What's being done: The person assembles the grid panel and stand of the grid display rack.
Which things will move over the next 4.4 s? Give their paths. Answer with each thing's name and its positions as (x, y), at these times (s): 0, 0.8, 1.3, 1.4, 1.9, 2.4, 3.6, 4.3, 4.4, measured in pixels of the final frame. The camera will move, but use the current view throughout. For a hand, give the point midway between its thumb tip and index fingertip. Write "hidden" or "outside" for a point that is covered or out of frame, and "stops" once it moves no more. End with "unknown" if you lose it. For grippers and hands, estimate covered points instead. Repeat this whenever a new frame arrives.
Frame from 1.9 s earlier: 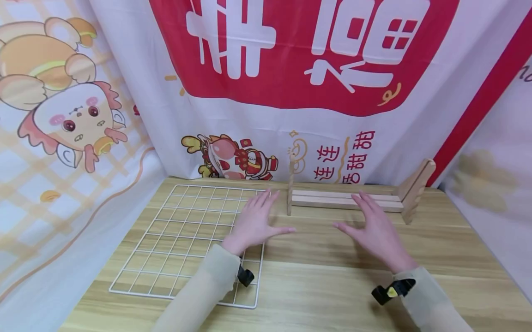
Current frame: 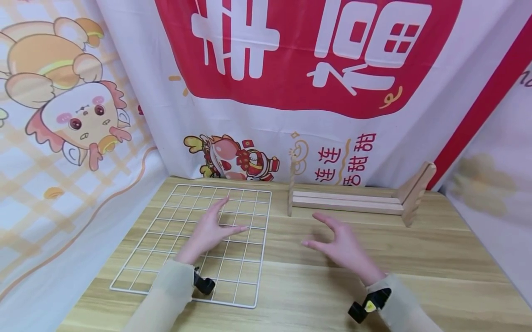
left hand: (232, 211) (205, 208) (182, 206) (178, 206) (165, 208) (163, 210) (159, 211) (158, 206) (158, 203)
right hand: (303, 226) (280, 241) unknown

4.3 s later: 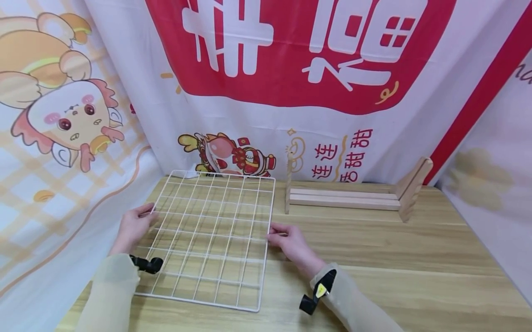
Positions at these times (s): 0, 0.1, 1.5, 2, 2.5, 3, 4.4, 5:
white wire grid panel: (209, 231) (209, 228) (205, 202) (204, 195) stops
left hand: (153, 207) (153, 203) (133, 177) (123, 171) (116, 173) (116, 175) (152, 169) (153, 168)
right hand: (264, 230) (265, 227) (268, 210) (270, 203) (267, 205) (267, 206) (267, 206) (287, 209)

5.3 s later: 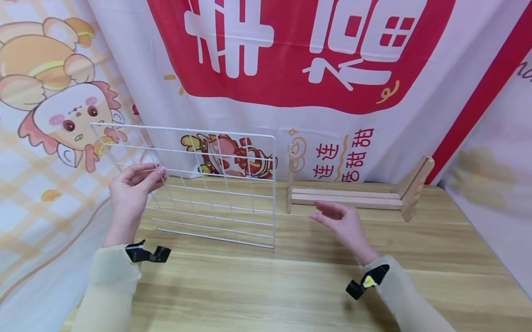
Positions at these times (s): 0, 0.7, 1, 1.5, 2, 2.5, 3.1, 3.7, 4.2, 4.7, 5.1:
wooden rack stand: (347, 198) (347, 198) (347, 198) (347, 198) (347, 198) (347, 198) (343, 202) (338, 206) (323, 216) (308, 223) (297, 226)
right hand: (310, 208) (371, 195) (405, 188) (436, 169) (423, 158) (414, 162) (414, 171) (410, 180) (391, 183) (375, 188) (364, 193)

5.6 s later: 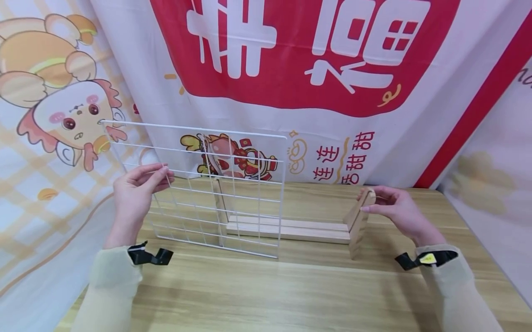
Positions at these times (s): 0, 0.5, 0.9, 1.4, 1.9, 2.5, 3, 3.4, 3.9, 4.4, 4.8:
white wire grid panel: (210, 196) (220, 199) (235, 198) (259, 195) (278, 189) (289, 166) (293, 153) (295, 144) (302, 130) (304, 118) (301, 118)
left hand: (163, 167) (176, 168) (189, 165) (213, 158) (232, 149) (245, 117) (249, 102) (251, 93) (255, 82) (260, 71) (256, 70)

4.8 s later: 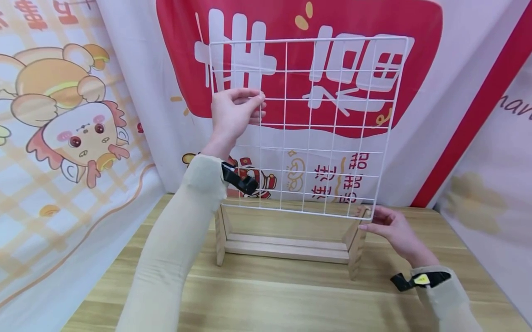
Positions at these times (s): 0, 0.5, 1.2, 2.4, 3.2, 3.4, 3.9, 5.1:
white wire grid panel: (300, 136) (299, 135) (297, 134) (296, 134) (296, 139) (297, 140) (296, 142) (296, 152)
left hand: (258, 93) (257, 90) (254, 89) (255, 88) (254, 94) (254, 94) (253, 100) (252, 111)

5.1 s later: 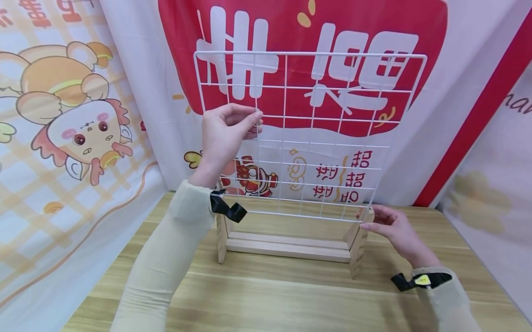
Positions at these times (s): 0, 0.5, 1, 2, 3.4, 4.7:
white wire grid panel: (298, 151) (296, 158) (300, 167) (298, 177) (296, 180) (295, 182)
left hand: (254, 109) (253, 118) (258, 129) (258, 141) (208, 143) (210, 146)
right hand: (357, 216) (357, 215) (358, 215) (382, 163) (382, 157) (381, 157)

